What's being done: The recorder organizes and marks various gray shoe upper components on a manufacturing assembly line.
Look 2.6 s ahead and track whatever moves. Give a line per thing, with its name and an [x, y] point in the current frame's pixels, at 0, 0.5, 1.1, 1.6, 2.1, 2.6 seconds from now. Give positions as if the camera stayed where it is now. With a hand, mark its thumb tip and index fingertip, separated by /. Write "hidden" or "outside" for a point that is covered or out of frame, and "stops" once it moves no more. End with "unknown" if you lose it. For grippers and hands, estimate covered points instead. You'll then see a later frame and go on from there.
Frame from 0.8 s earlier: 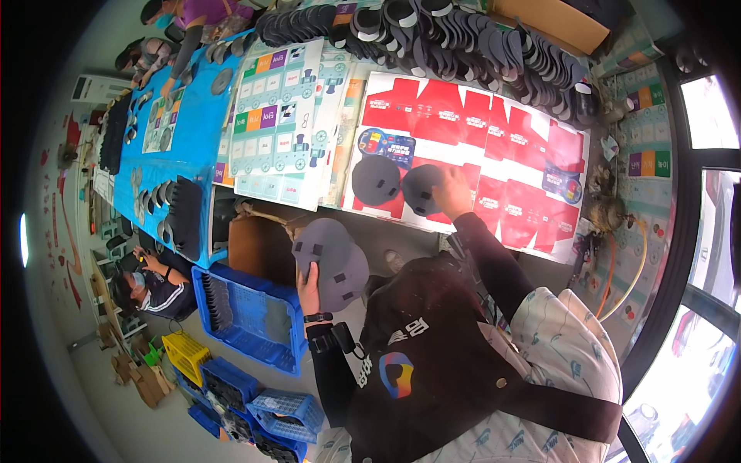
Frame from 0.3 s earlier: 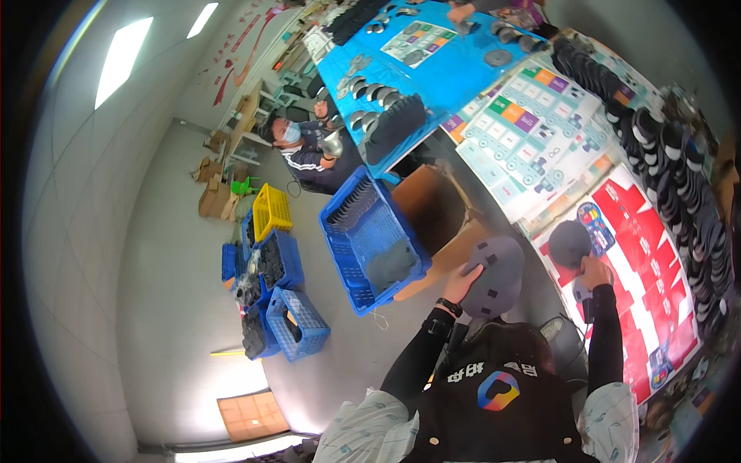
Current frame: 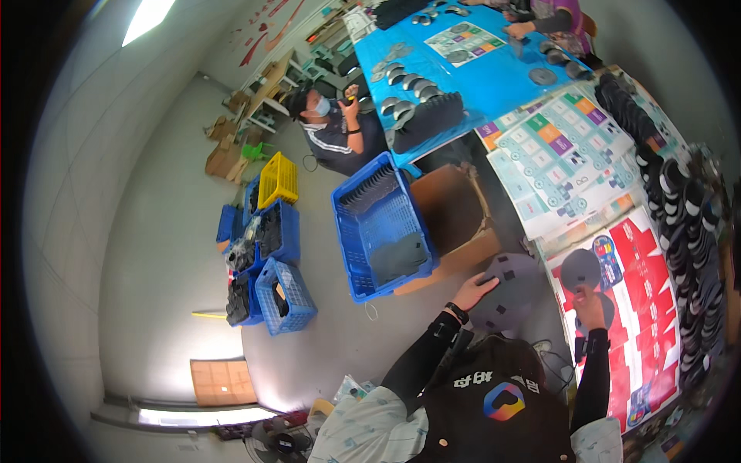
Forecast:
stack of gray fabric pieces: [506, 292] [510, 315] [515, 287] [518, 278] [492, 254] [500, 291]
round dark gray fabric piece: [595, 311] [536, 284] [545, 282] [570, 314] [609, 384] [603, 357]
left hand: [495, 278]/[496, 273] [511, 285]/[518, 282] [512, 284]/[518, 271] [500, 277]/[505, 269] [479, 258]/[486, 250] [488, 294]/[491, 283]
right hand: [577, 301]/[578, 288] [536, 306]/[539, 286] [555, 294]/[560, 286] [583, 328]/[588, 325] [608, 397]/[614, 390] [605, 370]/[610, 361]

